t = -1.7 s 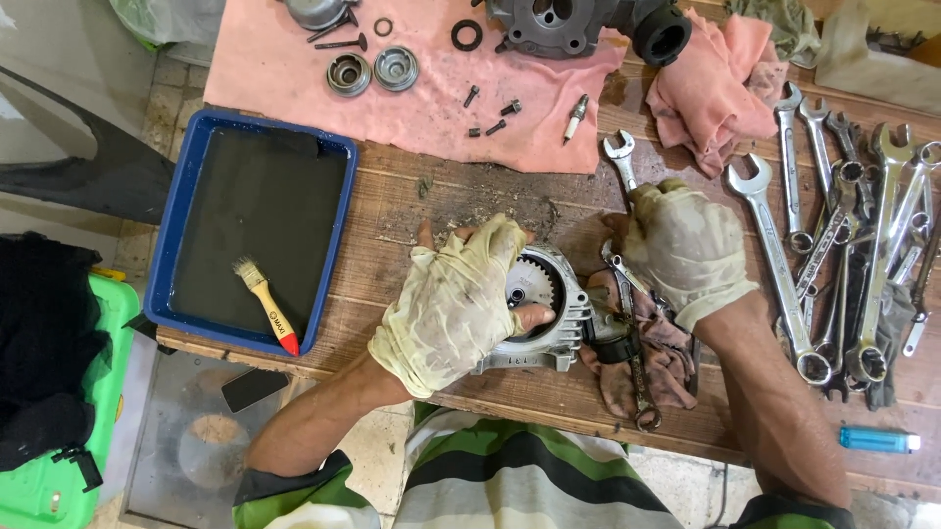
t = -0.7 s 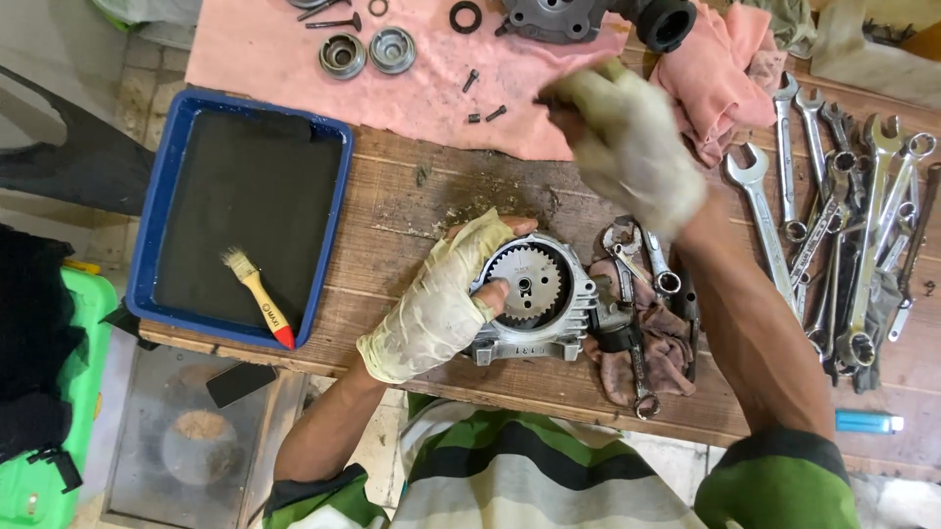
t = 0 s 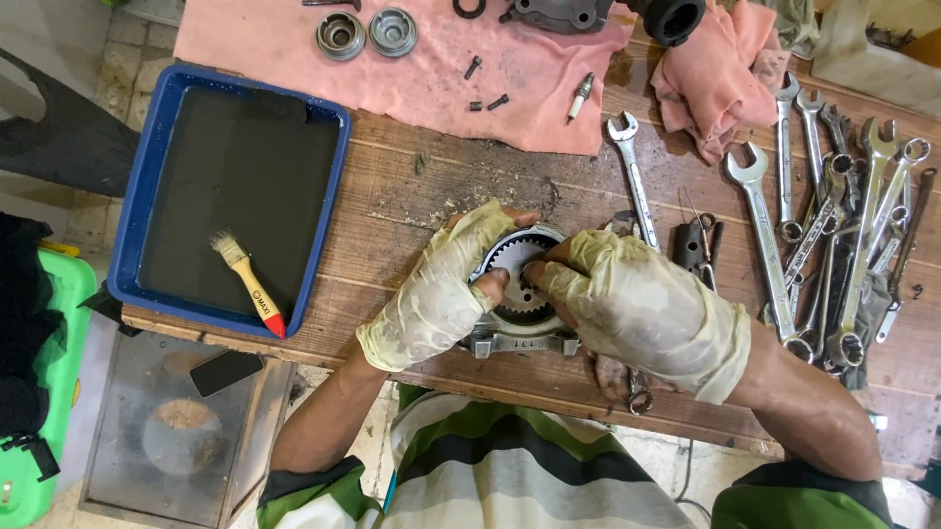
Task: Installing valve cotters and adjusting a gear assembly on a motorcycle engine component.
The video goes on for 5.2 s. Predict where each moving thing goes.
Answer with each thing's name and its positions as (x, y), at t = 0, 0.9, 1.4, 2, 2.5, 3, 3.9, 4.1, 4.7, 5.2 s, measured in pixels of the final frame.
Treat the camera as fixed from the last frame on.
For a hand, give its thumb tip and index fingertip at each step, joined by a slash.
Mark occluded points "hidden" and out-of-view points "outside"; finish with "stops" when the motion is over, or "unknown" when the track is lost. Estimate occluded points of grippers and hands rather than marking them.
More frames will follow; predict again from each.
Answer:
short dark bolt: (525, 276) (529, 279) (532, 281) (537, 278) (563, 277) hidden hidden hidden hidden hidden
left hand: (492, 280)/(533, 218) (490, 283)/(531, 218) (497, 281)/(530, 217) (500, 278)/(531, 212) (355, 462)/(319, 483) (218, 375)/(201, 361) unknown
right hand: (550, 285)/(554, 296) (544, 289)/(524, 271) (516, 287)/(548, 283) (514, 288)/(551, 281) (530, 294)/(532, 252) (537, 306)/(531, 263) (554, 288)/(528, 262) (559, 289)/(533, 264) (554, 285)/(531, 266) (523, 291)/(534, 258)

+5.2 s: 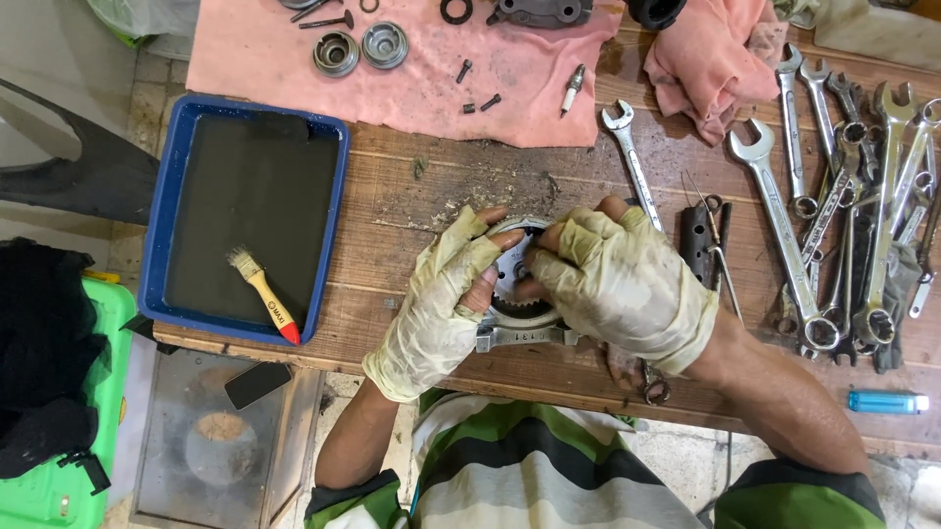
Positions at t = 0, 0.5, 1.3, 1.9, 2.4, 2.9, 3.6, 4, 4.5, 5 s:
left hand: (491, 270)/(516, 233) (494, 291)/(514, 196) (484, 292)/(510, 209) (492, 290)/(509, 208) (483, 291)/(510, 209) (486, 290)/(512, 210) (507, 299)/(516, 212) (518, 278)/(521, 213) (506, 276)/(522, 219) (512, 274)/(515, 206)
right hand: (515, 286)/(523, 253) (541, 270)/(521, 265) (538, 272)/(515, 268) (537, 274)/(513, 264) (542, 264)/(521, 262) (546, 265)/(517, 260) (573, 260)/(527, 261) (653, 235)/(661, 213) (570, 284)/(543, 271) (515, 273)/(519, 258)

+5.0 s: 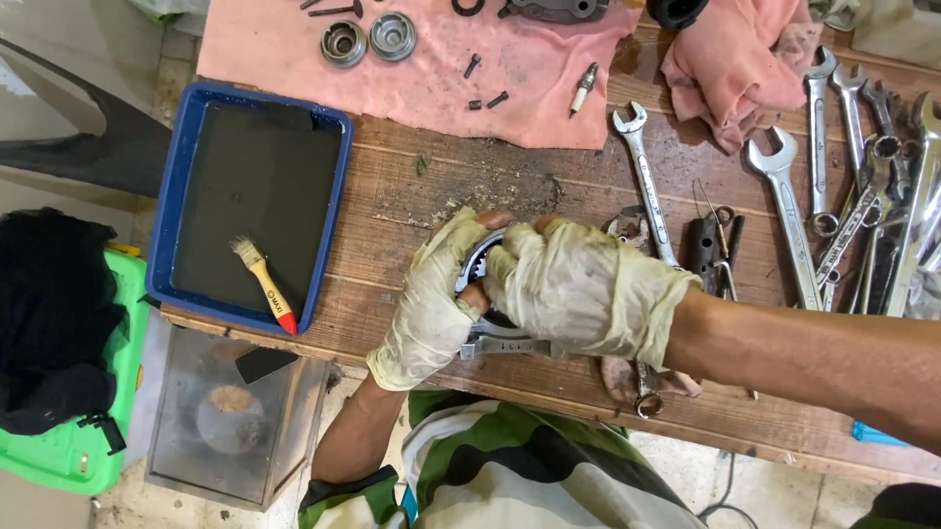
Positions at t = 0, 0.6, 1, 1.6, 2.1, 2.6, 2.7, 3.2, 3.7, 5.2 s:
silver toothed cam sprocket: (490, 276) (518, 275) stops
steel combination wrench: (647, 184) (650, 188) (657, 185) (771, 319) (654, 324) (690, 321) (725, 334) (624, 271) (637, 269) (631, 257)
left hand: (504, 279)/(509, 211) (497, 277)/(511, 213) (498, 280)/(511, 213) (491, 285)/(510, 216) (489, 287)/(509, 218) (490, 285)/(507, 217) (492, 284)/(507, 218) (528, 301)/(531, 248) (516, 292)/(537, 220) (514, 293)/(524, 282)
right hand: (507, 279)/(512, 263) (662, 217)/(673, 197) (653, 202)/(671, 197) (723, 342)/(719, 334) (596, 309)/(590, 305) (627, 320)/(639, 325) (657, 327)/(654, 300) (601, 269)/(593, 264) (601, 276)/(609, 254) (608, 267)/(612, 242)

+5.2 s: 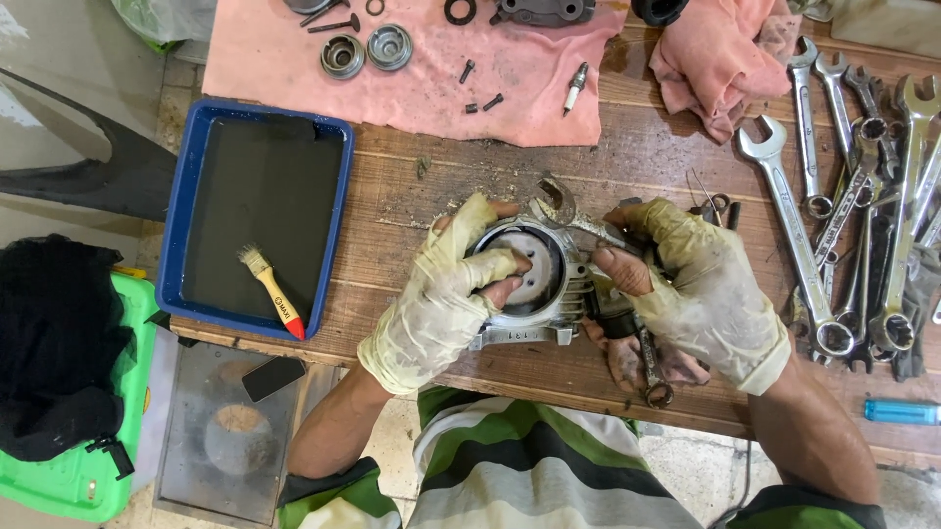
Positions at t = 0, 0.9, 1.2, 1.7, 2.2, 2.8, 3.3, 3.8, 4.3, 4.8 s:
steel combination wrench: (625, 242) (585, 226) (587, 225) (589, 228) (739, 309) (611, 297) (721, 301) (592, 229) (591, 221) (590, 221)
left hand: (514, 286)/(522, 275) (523, 286)/(521, 257) (516, 278)/(525, 267) (522, 283)/(522, 265) (502, 285)/(503, 239) (498, 282)/(506, 245) (521, 297)/(519, 250) (520, 287)/(527, 255) stops
right hand: (603, 254)/(606, 230) (545, 269)/(547, 210) (545, 267)/(548, 217) (543, 269)/(546, 218) (701, 311)/(689, 299) (566, 285)/(548, 276) (686, 299)/(695, 276) (541, 279)/(587, 248) (549, 281)/(582, 242) (548, 282)/(582, 241)

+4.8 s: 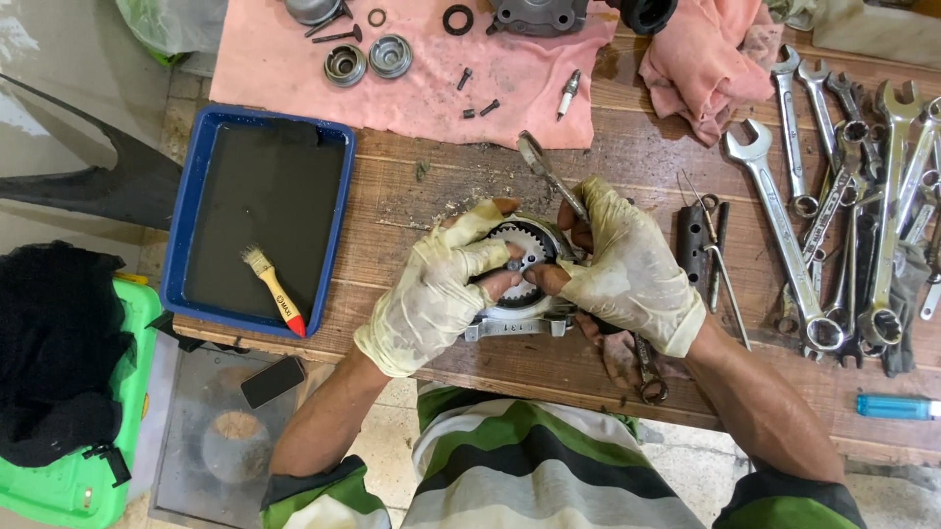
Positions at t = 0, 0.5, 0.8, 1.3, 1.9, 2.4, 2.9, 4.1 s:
steel combination wrench: (582, 213) (744, 279) (663, 297) (626, 290) (593, 230) (586, 211) (603, 213) (697, 282)
left hand: (518, 277)/(521, 250) (502, 279)/(501, 235) (507, 285)/(497, 229) (505, 289)/(498, 231) (523, 283)/(519, 253) (519, 274)/(521, 257) (502, 273)/(506, 215) (508, 277)/(502, 227)
right hand: (542, 272)/(575, 233) (778, 257)/(798, 234) (618, 285)/(620, 279) (582, 275)/(560, 269) (546, 265)/(578, 238) (548, 266)/(575, 231) (547, 258)/(583, 228) (662, 284)/(668, 261)

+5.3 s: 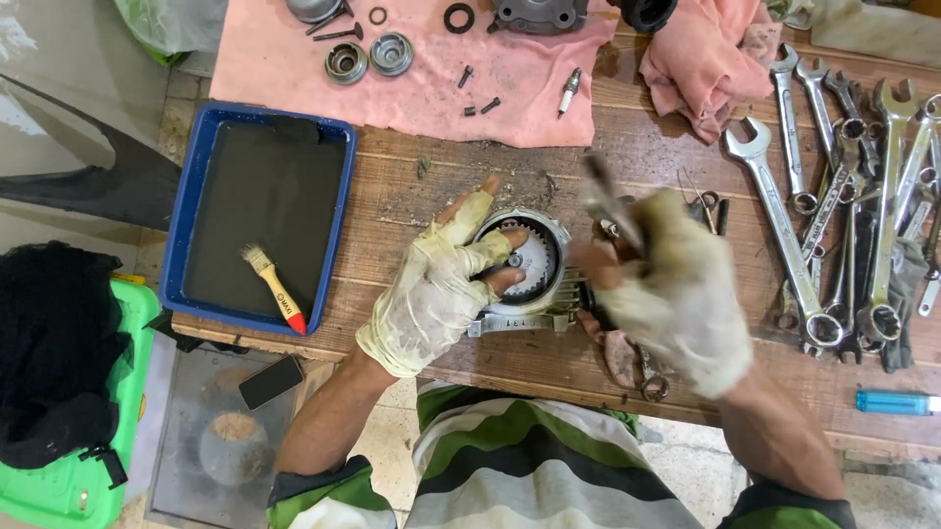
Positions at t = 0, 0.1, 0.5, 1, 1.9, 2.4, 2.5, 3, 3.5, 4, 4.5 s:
steel combination wrench: (629, 232) (613, 225) (589, 213) (600, 208) (602, 209) (696, 212) (721, 237) (662, 304) (685, 310) (703, 272) (687, 258)
left hand: (517, 277)/(521, 229) (519, 279)/(521, 224) (516, 272)/(519, 230) (504, 273)/(518, 222) (514, 299)/(529, 192) (505, 276)/(510, 224) (507, 284)/(505, 227) (508, 285)/(507, 226) (515, 291)/(515, 217) (514, 269)/(519, 182) (484, 270)/(531, 198)
right hand: (608, 237)/(660, 248) (550, 254)/(607, 240) (539, 259)/(567, 220) (544, 237)/(582, 227) (550, 232)/(587, 229) (698, 194)/(704, 206) (697, 237)/(682, 248) (605, 289)/(594, 291) (635, 306)/(624, 293) (659, 257)/(649, 260) (641, 251)/(645, 238)

